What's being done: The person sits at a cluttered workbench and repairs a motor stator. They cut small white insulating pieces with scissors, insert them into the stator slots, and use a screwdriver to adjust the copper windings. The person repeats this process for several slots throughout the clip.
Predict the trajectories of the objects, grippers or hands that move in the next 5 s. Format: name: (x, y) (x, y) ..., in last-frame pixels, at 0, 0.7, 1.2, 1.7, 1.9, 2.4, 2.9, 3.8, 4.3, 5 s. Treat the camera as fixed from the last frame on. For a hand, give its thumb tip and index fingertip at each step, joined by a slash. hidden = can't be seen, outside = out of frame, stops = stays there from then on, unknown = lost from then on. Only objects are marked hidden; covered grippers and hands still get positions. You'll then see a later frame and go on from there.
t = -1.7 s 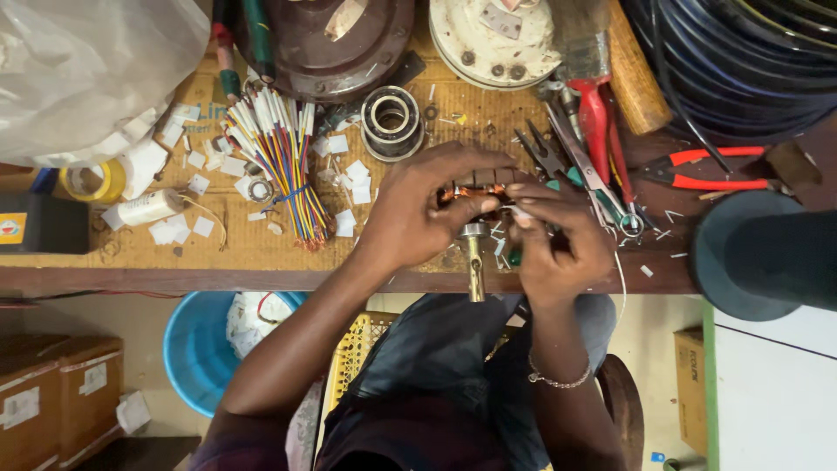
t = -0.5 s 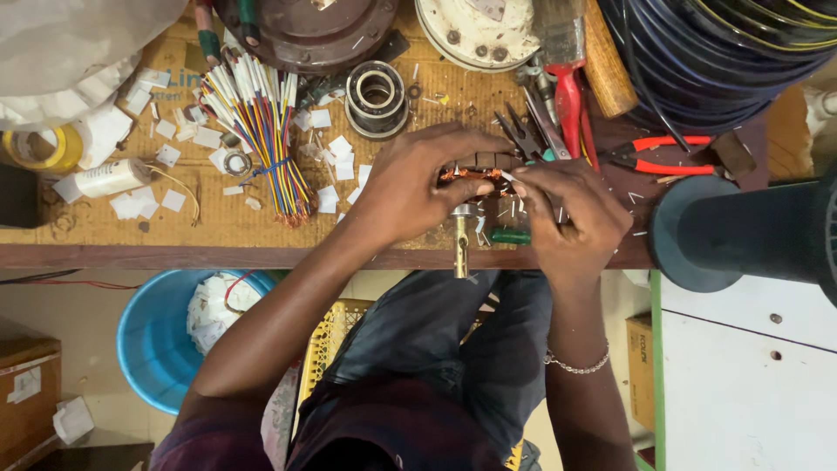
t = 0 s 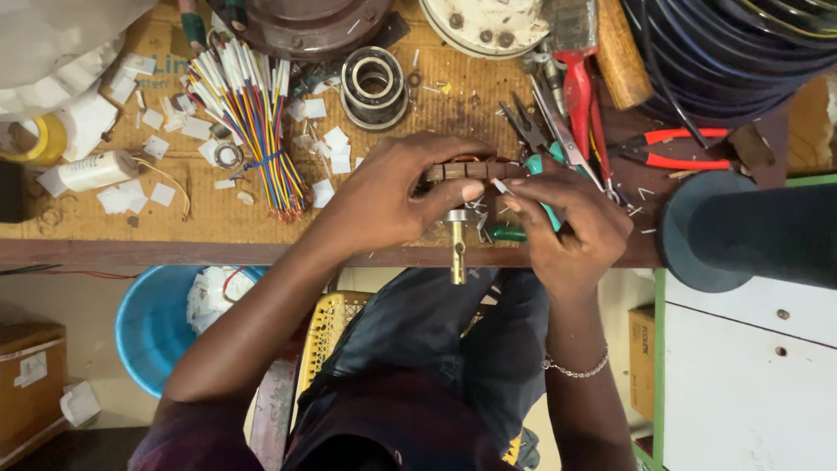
copper-wound motor stator with shaft: (466, 173) (502, 185) (509, 189) (506, 180) (507, 177) (494, 179) (464, 194) (464, 209) (466, 198) (470, 203)
small white insulating piece: (500, 186) (520, 190) (526, 183) (520, 184) (516, 185) (494, 200) (473, 214) (468, 227) (482, 223) (479, 230)
left hand: (480, 194)/(488, 148) (504, 203)/(498, 166) (514, 193)/(491, 167) (507, 197)/(488, 165) (499, 197)/(487, 163) (489, 206)/(489, 165) (458, 217)/(475, 160) (462, 240)/(471, 173) (475, 235)/(456, 164) (478, 231)/(462, 184)
right hand: (511, 190)/(524, 183) (539, 197)/(536, 192) (542, 193)/(537, 187) (530, 185)/(530, 186) (523, 185)/(526, 190) (513, 195)/(515, 191) (480, 221)/(501, 205) (479, 235)/(478, 176) (484, 237)/(493, 190) (477, 229)/(495, 189)

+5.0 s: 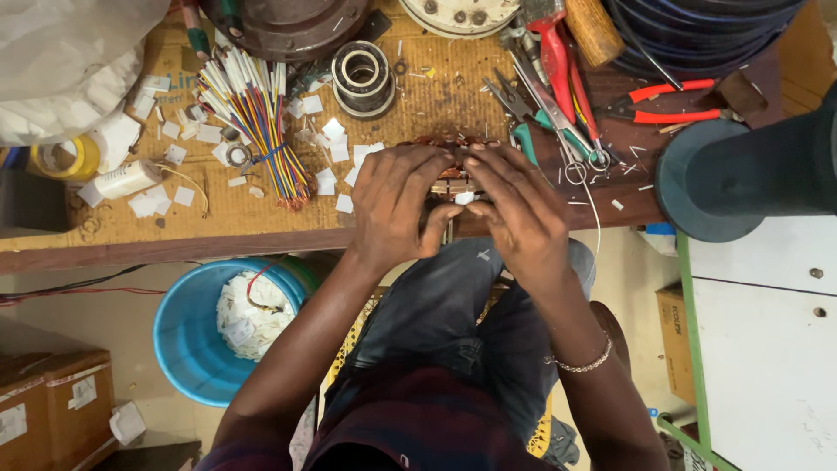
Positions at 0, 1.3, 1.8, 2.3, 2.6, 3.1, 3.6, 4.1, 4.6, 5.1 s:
copper-wound motor stator with shaft: (452, 173) (469, 173) (465, 163) (461, 162) (466, 160) (462, 165) (459, 164) (464, 168) (471, 163) (480, 161)
green-handled screwdriver: (507, 205) (507, 205) (507, 205) (507, 205) (507, 205) (507, 205) (507, 205) (507, 205) (507, 205) (519, 244)
left hand: (465, 199)/(443, 156) (479, 203)/(463, 159) (479, 193)/(459, 157) (478, 193)/(455, 158) (481, 194)/(462, 157) (478, 195)/(456, 161) (474, 196)/(455, 160) (468, 207)/(466, 161) (477, 194)/(472, 159) (478, 197)/(474, 156)
right hand: (463, 198)/(474, 156) (483, 197)/(492, 155) (487, 193)/(489, 152) (479, 190)/(484, 152) (480, 189)/(491, 155) (477, 191)/(487, 157) (479, 191)/(483, 158) (480, 199)/(490, 162) (490, 201)/(504, 164) (513, 222)/(533, 216)

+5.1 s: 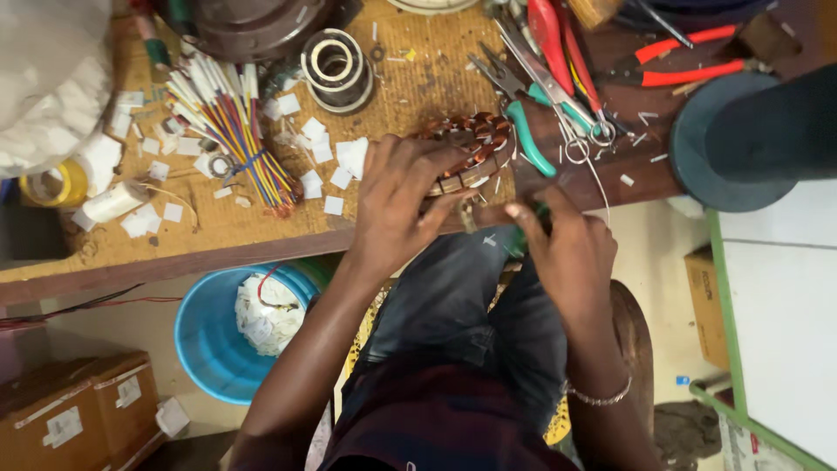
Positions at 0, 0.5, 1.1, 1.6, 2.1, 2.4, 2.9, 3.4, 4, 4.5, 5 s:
copper-wound motor stator with shaft: (468, 154) (446, 117) (428, 112) (430, 113) (427, 117) (424, 118) (437, 121) (430, 161) (435, 154) (436, 148) (472, 155)
green-handled screwdriver: (526, 230) (555, 194) (499, 126) (481, 123) (481, 126) (473, 125) (478, 133) (508, 200) (498, 191) (504, 183) (633, 256)
left hand: (470, 192)/(459, 150) (459, 144)/(441, 90) (456, 126)/(439, 73) (451, 129)/(439, 90) (449, 131)/(430, 91) (449, 128)/(430, 92) (456, 140)/(439, 99) (451, 198)/(433, 153) (452, 189)/(428, 152) (451, 185)/(427, 155) (470, 199)/(464, 154)
right hand: (517, 209)/(539, 199) (548, 203)/(550, 177) (507, 148)/(499, 108) (506, 141)/(487, 107) (509, 143)/(494, 113) (500, 143)/(487, 111) (538, 163)/(502, 131) (462, 207)/(473, 156) (454, 177)/(478, 158) (467, 175)/(471, 145) (599, 250)/(625, 216)

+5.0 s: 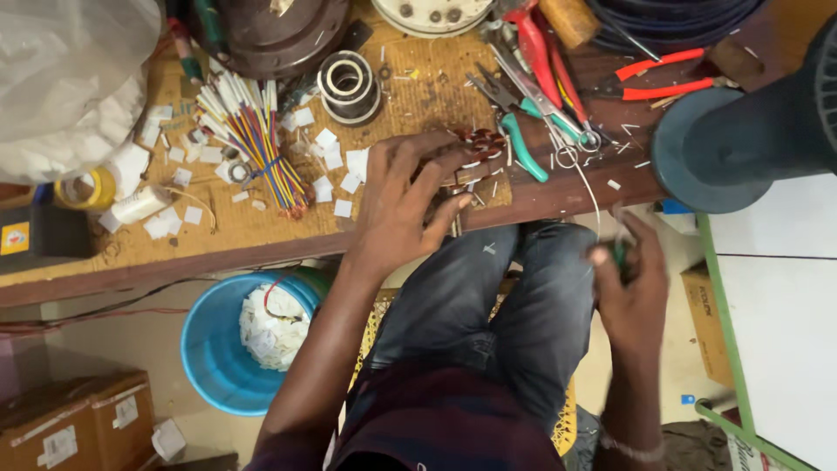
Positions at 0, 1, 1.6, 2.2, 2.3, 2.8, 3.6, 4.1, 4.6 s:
copper-wound motor stator with shaft: (468, 157) (441, 158) (456, 155) (450, 167) (448, 165) (440, 164) stops
green-handled screwdriver: (619, 255) (631, 299) (612, 289) (647, 260) (639, 225) (524, 147) (541, 180) (518, 202) (496, 224)
left hand: (467, 197)/(461, 155) (462, 189)/(453, 160) (469, 191)/(488, 153) (460, 203)/(455, 154) (456, 199)/(455, 154) (452, 191)/(452, 149) (452, 200)/(448, 143) (453, 195)/(451, 150) (454, 191)/(451, 153)
right hand: (587, 251)/(609, 220) (631, 304)/(612, 289) (592, 297)/(616, 268) (641, 257)/(675, 242) (636, 230)/(681, 201) (523, 163)/(565, 125) (543, 199)/(574, 170) (513, 215)/(538, 195) (483, 227)/(497, 213)

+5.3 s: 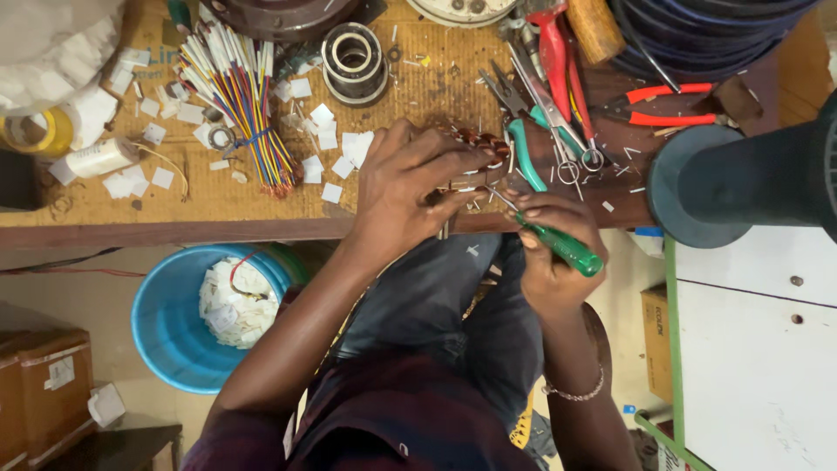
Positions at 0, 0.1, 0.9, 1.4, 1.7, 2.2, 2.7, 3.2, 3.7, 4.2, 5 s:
copper-wound motor stator with shaft: (466, 160) (460, 167) (457, 165) (459, 161) (459, 159) (463, 161) (470, 166) (461, 154) (455, 145) (436, 153) (404, 152)
green-handled screwdriver: (549, 237) (586, 213) (517, 103) stops
steel scissors: (553, 118) (553, 118) (553, 118) (553, 118) (553, 118) (553, 118) (553, 118) (584, 103) (571, 91) (620, 120) (608, 240)
left hand: (483, 199)/(488, 155) (461, 197)/(486, 140) (450, 181)/(513, 132) (443, 191)/(463, 107) (443, 193)/(474, 136) (455, 185)/(475, 153) (472, 207)/(486, 145) (425, 175)/(400, 103) (428, 171)/(440, 124) (425, 179)/(432, 97) (114, 182)/(110, 178)
right hand: (531, 226)/(542, 211) (563, 208)/(569, 191) (513, 209)/(529, 180) (480, 205)/(486, 181) (482, 206)/(483, 183) (492, 194)/(479, 189) (528, 209)/(517, 191) (606, 161)/(628, 147) (603, 151)/(628, 107) (655, 173)/(687, 124) (582, 268)/(597, 253)

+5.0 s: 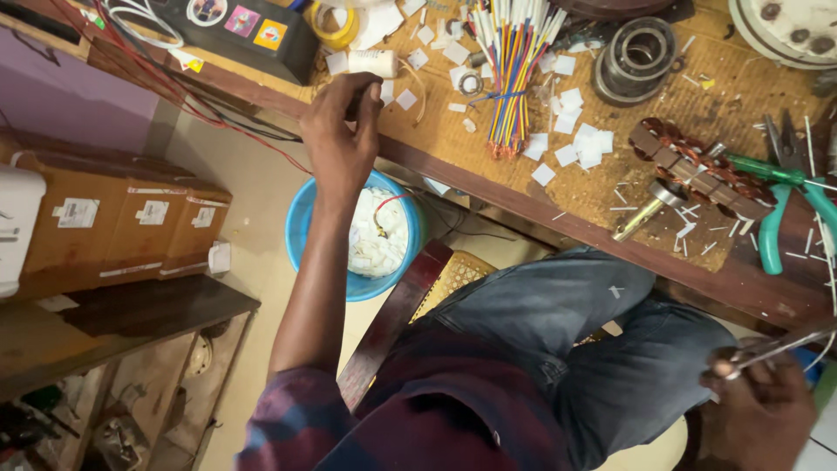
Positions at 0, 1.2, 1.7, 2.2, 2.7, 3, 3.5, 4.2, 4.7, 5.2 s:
steel scissors: (772, 351) (772, 367) (740, 352) (755, 364) (762, 369) (753, 362) (739, 363) (728, 356) (731, 359) (735, 367)
bundle of colored wires with white sleeves: (510, 76) (510, 76) (490, 17) outside hidden hidden hidden hidden hidden hidden
short steel shaft rod: hidden hidden hidden (511, 19) (511, 19) (532, 35) (549, 58) stops
left hand: (375, 87)/(372, 83) (442, 37)/(456, 7) (486, 95)/(485, 40) outside unknown
right hand: (719, 365)/(742, 358) (681, 384)/(708, 368) (664, 379)/(693, 358) (674, 388)/(707, 367) (685, 390)/(717, 371) (676, 387)/(708, 368) (670, 390)/(701, 369) (664, 390)/(694, 367) (664, 393)/(695, 371) (668, 401)/(700, 379)

